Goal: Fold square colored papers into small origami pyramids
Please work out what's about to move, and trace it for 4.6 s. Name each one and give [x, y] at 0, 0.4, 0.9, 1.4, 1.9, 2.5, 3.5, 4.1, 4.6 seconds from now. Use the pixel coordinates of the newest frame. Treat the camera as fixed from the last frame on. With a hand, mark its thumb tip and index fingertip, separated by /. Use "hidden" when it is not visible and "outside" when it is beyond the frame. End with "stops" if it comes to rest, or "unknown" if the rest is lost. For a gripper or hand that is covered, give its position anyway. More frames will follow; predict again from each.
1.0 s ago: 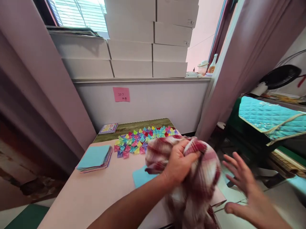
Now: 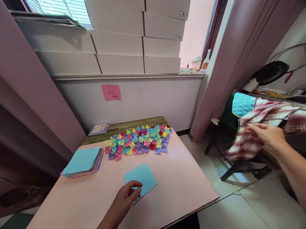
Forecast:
light blue origami paper: [142, 179] [142, 179] [141, 184] [140, 191] [140, 187] [139, 185] [129, 199] [122, 197] [126, 191]
left hand: [142, 188]/[144, 188] [119, 190]/[121, 187] [140, 208]/[142, 194] [135, 212]/[134, 200] [130, 198]/[124, 190] [128, 200]/[121, 190] [109, 198]/[113, 195] [119, 204]/[125, 200] [120, 204]/[131, 202]
right hand: [246, 126]/[247, 130] [186, 164]/[185, 163] [146, 208]/[145, 183] [154, 195]/[149, 194] [149, 183]/[151, 171] [143, 189]/[149, 187] [134, 202]/[139, 205] [142, 203]/[138, 191] [139, 203]/[140, 201]

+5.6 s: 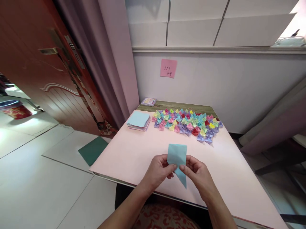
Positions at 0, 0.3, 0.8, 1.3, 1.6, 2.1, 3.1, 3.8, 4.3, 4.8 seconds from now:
light blue origami paper: [177, 160] [179, 161] [179, 164] [182, 162] [184, 170] [181, 163] [176, 160] [172, 165] [173, 167] [171, 166]
left hand: [179, 166]/[179, 165] [177, 160]/[177, 162] [177, 164]/[174, 150] [176, 167]/[180, 157] [181, 168]/[179, 170] [175, 159]/[177, 163] [172, 154]/[172, 159] [171, 150]/[172, 157] [173, 154]/[174, 158] [170, 157]/[172, 155]
right hand: [181, 166]/[179, 162] [179, 162]/[178, 162] [185, 167]/[186, 156] [188, 165]/[186, 157] [186, 163]/[185, 164] [190, 159]/[184, 159] [178, 158]/[176, 154] [178, 160]/[172, 157] [177, 160]/[175, 158] [180, 165]/[176, 156]

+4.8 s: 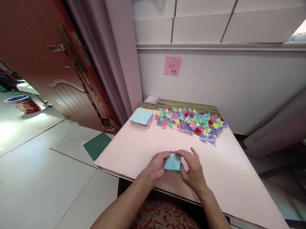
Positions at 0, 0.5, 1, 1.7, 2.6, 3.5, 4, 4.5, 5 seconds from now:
light blue origami paper: [173, 163] [179, 150] [176, 147] [175, 147] [175, 148] [175, 148] [174, 148] [174, 149] [178, 143]
left hand: [172, 155]/[174, 153] [177, 149]/[177, 144] [172, 145]/[176, 146] [173, 146]/[173, 146] [173, 146]/[172, 147] [171, 149]/[174, 149] [168, 153]/[175, 149] [170, 147]/[172, 142] [173, 142]/[174, 144]
right hand: [182, 163]/[178, 153] [181, 148]/[183, 146] [185, 152]/[179, 147] [182, 144]/[181, 147] [180, 146]/[181, 150] [178, 146]/[174, 145] [178, 146]/[176, 145] [179, 148]/[180, 148] [183, 145]/[182, 146]

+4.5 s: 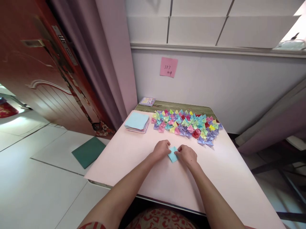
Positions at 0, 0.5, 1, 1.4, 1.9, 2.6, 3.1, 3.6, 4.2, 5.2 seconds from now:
light blue origami paper: [173, 154] [177, 149] [173, 155] [172, 155] [170, 154] [172, 154] [172, 156] [186, 148] [190, 140] [184, 137]
left hand: [169, 152]/[170, 147] [172, 148]/[173, 149] [167, 157]/[168, 157] [169, 156]/[171, 154] [172, 165]/[176, 158] [169, 170]/[175, 160] [169, 163]/[171, 160] [187, 146]/[185, 151] [192, 136]/[189, 139] [190, 136]/[190, 136]
right hand: [178, 152]/[179, 152] [183, 151]/[181, 152] [180, 156]/[179, 157] [179, 155]/[179, 154] [176, 157]/[170, 153] [176, 156]/[177, 154] [176, 156]/[179, 158] [190, 146]/[190, 145] [193, 135]/[190, 138] [189, 132]/[187, 134]

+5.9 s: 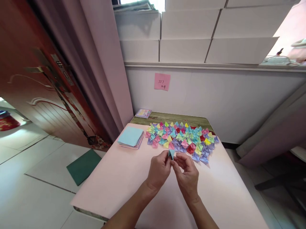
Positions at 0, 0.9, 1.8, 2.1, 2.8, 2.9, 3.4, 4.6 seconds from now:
light blue origami paper: [172, 155] [177, 159] [177, 164] [179, 166] [167, 172] [167, 173] stops
left hand: [171, 158]/[174, 159] [174, 160]/[178, 153] [180, 164]/[177, 170] [179, 160]/[176, 165] [165, 170]/[163, 170] [163, 172]/[163, 170] [162, 177]/[167, 176] [163, 172]/[164, 170]
right hand: [174, 162]/[178, 155] [183, 161]/[181, 156] [181, 157]/[180, 162] [179, 156]/[180, 160] [170, 169]/[170, 171] [170, 171]/[169, 173] [172, 179]/[170, 177] [172, 171]/[174, 173]

